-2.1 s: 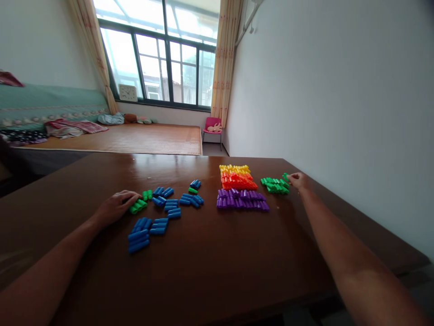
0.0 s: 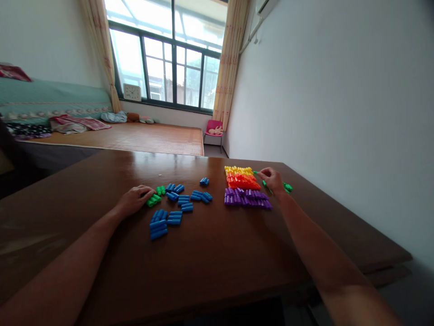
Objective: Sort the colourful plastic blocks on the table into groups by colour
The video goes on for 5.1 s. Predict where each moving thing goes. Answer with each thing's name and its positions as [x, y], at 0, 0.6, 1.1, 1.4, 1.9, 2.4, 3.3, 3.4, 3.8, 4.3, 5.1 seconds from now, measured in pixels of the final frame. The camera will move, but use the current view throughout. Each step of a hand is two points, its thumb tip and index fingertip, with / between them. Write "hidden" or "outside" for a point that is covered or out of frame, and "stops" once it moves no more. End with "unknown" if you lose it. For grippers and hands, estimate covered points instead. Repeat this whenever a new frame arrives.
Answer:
narrow green block: [256, 173] [284, 183] [286, 186] [288, 187] [289, 191] hidden hidden hidden hidden hidden hidden
left hand: [155, 193]/[156, 195] [156, 192]/[154, 194] [157, 192]/[154, 194] [156, 192]/[154, 194] [155, 192]/[153, 194] [155, 192]/[153, 193] [156, 192]/[154, 194] [156, 192]/[154, 194] [155, 192]/[154, 194] [156, 192]/[155, 195] [147, 187]/[154, 194]
right hand: [257, 173]/[260, 174] [286, 180]/[287, 183] unknown

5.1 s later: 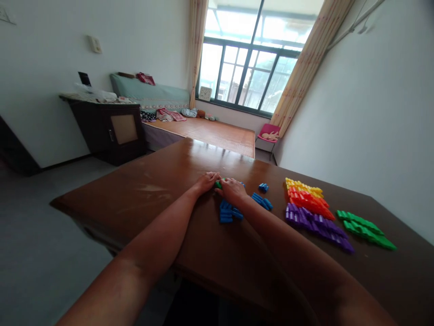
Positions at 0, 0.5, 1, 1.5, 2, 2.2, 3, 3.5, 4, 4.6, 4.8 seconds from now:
long green block: [218, 185] [251, 182] [393, 233] [379, 233] hidden hidden hidden hidden hidden hidden hidden
short green block: [227, 179] [227, 179] [227, 179] [227, 179] [227, 179] [227, 179] [313, 186] [380, 228] hidden hidden hidden
blue ridged block: [267, 204] [267, 204] [267, 204] [267, 204] [267, 204] [267, 204] [267, 204] [267, 204] [267, 204] [252, 200] [258, 201]
left hand: [220, 173]/[221, 181] [222, 174]/[221, 179] [222, 175]/[219, 178] [222, 176]/[219, 179] [221, 177]/[221, 182] [221, 177]/[221, 182] [223, 176]/[220, 180] [222, 176]/[219, 179] [222, 176]/[220, 181] [234, 186]/[235, 183] [232, 189]/[236, 187]
right hand: [219, 190]/[218, 183] [251, 189]/[252, 180] [387, 231]/[392, 233] [401, 230]/[397, 231] [259, 193]/[254, 188] [233, 184]/[226, 181] [315, 186]/[315, 187] [381, 222]/[383, 226] [363, 202]/[355, 201] [257, 207]/[249, 196] [262, 209]/[255, 195]

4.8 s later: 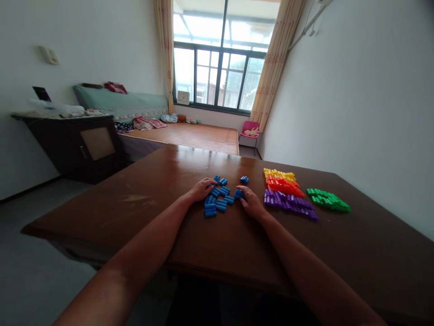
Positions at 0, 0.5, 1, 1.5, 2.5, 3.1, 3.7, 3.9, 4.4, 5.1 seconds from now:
blue ridged block: [239, 194] [240, 196] [269, 216] [282, 221] [299, 228] [298, 227] [295, 223] [298, 224] [300, 223] [304, 228]
long blue ridged block: [210, 210] [210, 210] [210, 210] [211, 207] hidden [286, 226] [283, 220] [287, 222] [288, 222] [291, 224]
left hand: [214, 187]/[218, 185] [212, 182]/[214, 182] [218, 191]/[218, 186] [213, 213]/[217, 197] [255, 224]/[273, 218] [291, 236]/[290, 221] [284, 227]/[285, 216] [284, 228]/[285, 216] [290, 232]/[287, 213] [271, 230]/[275, 227]
right hand: [242, 200]/[235, 188] [237, 199]/[234, 194] [272, 224]/[263, 218] [284, 226]/[277, 218] [299, 235]/[292, 220] [301, 233]/[294, 217] [297, 231]/[293, 217] [298, 231]/[293, 217] [300, 229]/[296, 215] [305, 221]/[298, 219]

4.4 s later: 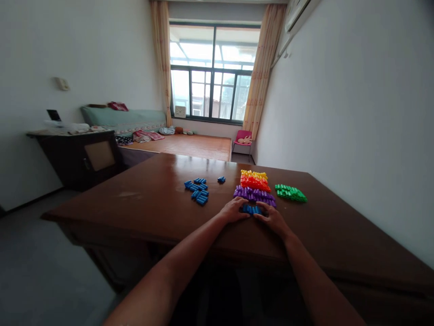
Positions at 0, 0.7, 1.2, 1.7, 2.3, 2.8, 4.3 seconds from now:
blue ridged block: [202, 199] [202, 199] [203, 202] [211, 209] [263, 204] [266, 214] [264, 214]
blue ridged block: [195, 195] [195, 195] [199, 198] [203, 201] [206, 206] [224, 206] [241, 210]
left hand: [249, 218]/[249, 204] [232, 216]/[236, 214] [206, 198]/[205, 192] [205, 207]/[207, 200] [204, 211]/[210, 202] [228, 213]/[226, 204] [238, 214]/[239, 210]
right hand: [256, 215]/[256, 205] [261, 208]/[259, 209] [263, 208]/[262, 209] [221, 212]/[219, 204] [256, 207]/[262, 204] [266, 219]/[267, 212] [271, 219]/[272, 215]

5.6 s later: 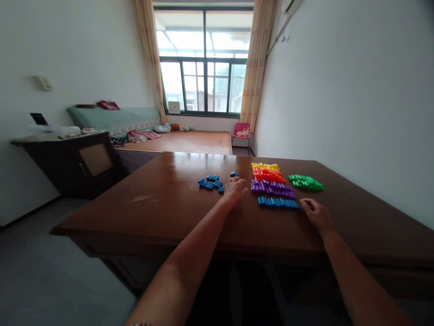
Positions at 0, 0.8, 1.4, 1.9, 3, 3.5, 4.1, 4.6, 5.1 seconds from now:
blue ridged block: [218, 185] [218, 185] [225, 186] [235, 188] [234, 193] [299, 196] [291, 199] stops
blue ridged block: [203, 183] [214, 188] [218, 189] [217, 194] [220, 193] [214, 193] stops
narrow blue block: [221, 190] [221, 190] [221, 190] [221, 190] [227, 193] [251, 193] [244, 191] stops
left hand: [245, 189]/[245, 183] [213, 187]/[216, 187] [218, 194]/[221, 186] [216, 188]/[219, 187] [221, 197]/[224, 190] [249, 198]/[253, 190] [267, 201]/[270, 195] [267, 202]/[270, 195] [238, 188]/[242, 184]
right hand: [302, 202]/[302, 203] [250, 197]/[246, 193] [232, 191]/[231, 187] [241, 184]/[237, 185] [234, 199]/[232, 189] [298, 200]/[296, 192] [292, 203]/[288, 195] [295, 200]/[292, 193] [308, 195]/[301, 193]

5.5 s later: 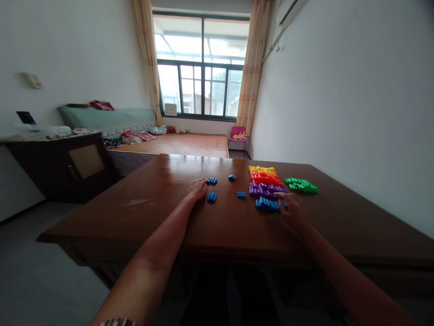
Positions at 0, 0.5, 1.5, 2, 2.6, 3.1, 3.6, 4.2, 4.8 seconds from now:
blue ridged block: [212, 197] [212, 197] [214, 195] [214, 193] [214, 192] [235, 194] [275, 199] [287, 203] [286, 203]
blue ridged block: [211, 181] [204, 186] [205, 192] [206, 192] [207, 192] [219, 196] [247, 198] [252, 200] [239, 193]
left hand: [205, 185]/[208, 182] [206, 189]/[209, 188] [204, 195]/[209, 189] [207, 199]/[211, 189] [211, 198]/[211, 189] [223, 202]/[222, 195] [253, 206]/[250, 198] [254, 207]/[255, 199] [237, 196]/[241, 192]
right hand: [279, 201]/[273, 194] [225, 190]/[219, 184] [216, 199]/[211, 194] [226, 184]/[224, 183] [217, 196]/[215, 188] [238, 199]/[238, 191] [280, 206]/[277, 197] [299, 210]/[294, 201] [311, 203]/[308, 200]

